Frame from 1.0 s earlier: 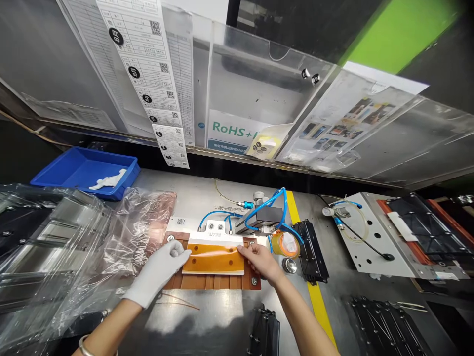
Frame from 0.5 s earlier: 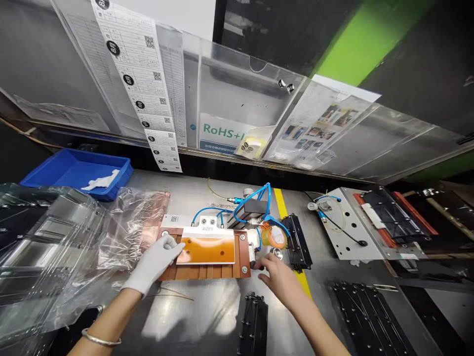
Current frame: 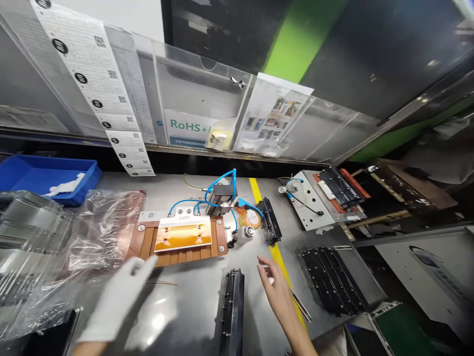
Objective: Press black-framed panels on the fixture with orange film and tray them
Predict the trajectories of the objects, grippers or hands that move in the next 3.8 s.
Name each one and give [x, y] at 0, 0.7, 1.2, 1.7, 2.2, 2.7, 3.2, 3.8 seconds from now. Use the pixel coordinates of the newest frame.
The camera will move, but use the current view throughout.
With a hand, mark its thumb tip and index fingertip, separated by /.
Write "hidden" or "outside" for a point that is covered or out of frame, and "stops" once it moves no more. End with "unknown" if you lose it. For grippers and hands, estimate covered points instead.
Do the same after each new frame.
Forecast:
black-framed panel: [233, 312] [200, 312] [191, 272] [184, 237] [186, 236] [185, 238] [186, 235] [176, 305]
left hand: [165, 262]/[157, 275] [195, 309]/[201, 293] unknown
right hand: [260, 267]/[256, 260] [260, 300]/[254, 294] [244, 292]/[238, 288] [240, 276]/[236, 269] [236, 250]/[232, 240] [232, 246]/[235, 254] [213, 234]/[213, 237] [228, 300]/[217, 284]

